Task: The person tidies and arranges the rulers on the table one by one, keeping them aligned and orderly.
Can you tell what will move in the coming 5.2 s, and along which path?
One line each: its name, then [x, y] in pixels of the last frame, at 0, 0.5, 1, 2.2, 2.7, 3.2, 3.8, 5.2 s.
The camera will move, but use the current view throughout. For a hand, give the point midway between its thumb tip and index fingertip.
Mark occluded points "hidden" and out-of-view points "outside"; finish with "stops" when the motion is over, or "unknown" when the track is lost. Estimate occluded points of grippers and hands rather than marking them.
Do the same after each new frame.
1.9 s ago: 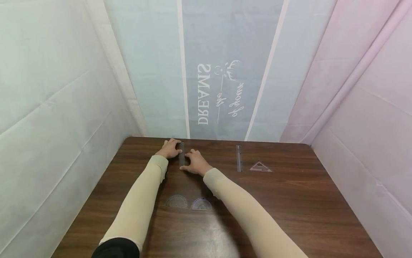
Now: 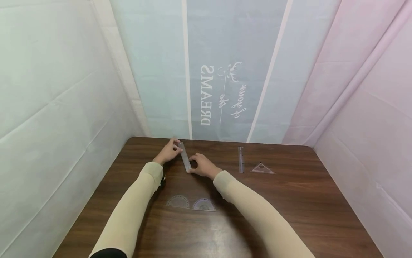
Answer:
clear plastic ruler: [185, 157] [189, 158] [197, 161] [215, 173] [220, 180] [223, 187] [223, 191] [222, 192]
left hand: [183, 146] [186, 147] [195, 149] [214, 161] [220, 168] [224, 174] [225, 178] [224, 181]
right hand: [190, 167] [196, 169] [205, 171] [222, 185] [226, 193] [227, 200] [228, 205] [227, 207]

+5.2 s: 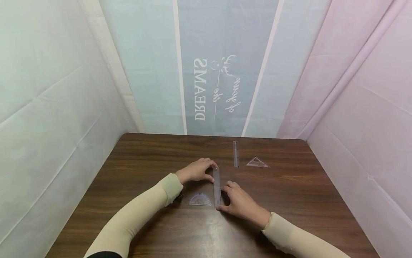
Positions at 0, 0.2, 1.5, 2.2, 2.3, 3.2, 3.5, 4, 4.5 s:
left hand: [219, 176] [219, 176] [219, 176] [219, 176] [220, 176] [221, 174] [221, 173] [224, 171] [225, 165]
right hand: [222, 201] [222, 201] [222, 202] [222, 201] [222, 201] [225, 200] [229, 191] [239, 174] [240, 168]

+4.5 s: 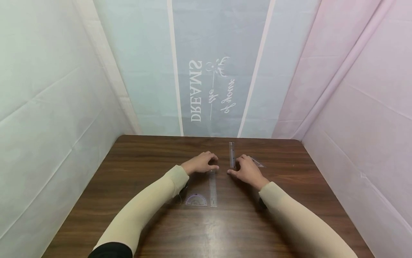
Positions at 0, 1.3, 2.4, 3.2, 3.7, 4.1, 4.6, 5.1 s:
left hand: [221, 165] [223, 152] [225, 150] [225, 150] [226, 151] [225, 150] [224, 150] [223, 148]

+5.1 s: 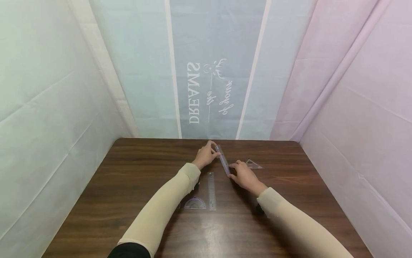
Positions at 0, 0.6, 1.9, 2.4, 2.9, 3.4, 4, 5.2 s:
bluish clear plastic ruler: [223, 161] [223, 161] [220, 172] [222, 177] [224, 182] [223, 187] [223, 189] [223, 191]
left hand: [221, 150] [220, 150] [221, 160] [221, 164] [223, 171] [223, 175] [223, 178] [223, 180]
right hand: [232, 172] [230, 175] [227, 187] [228, 191] [230, 197] [230, 202] [229, 204] [229, 206]

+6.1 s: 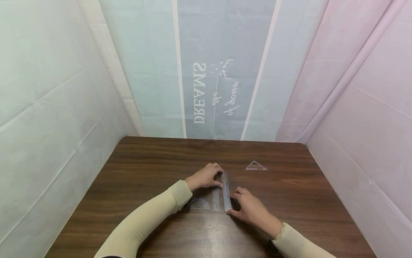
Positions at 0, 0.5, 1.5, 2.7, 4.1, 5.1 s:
left hand: [227, 181] [227, 181] [227, 181] [234, 176] [252, 170] [253, 172]
right hand: [233, 208] [233, 207] [233, 207] [245, 189] [266, 169] [265, 171]

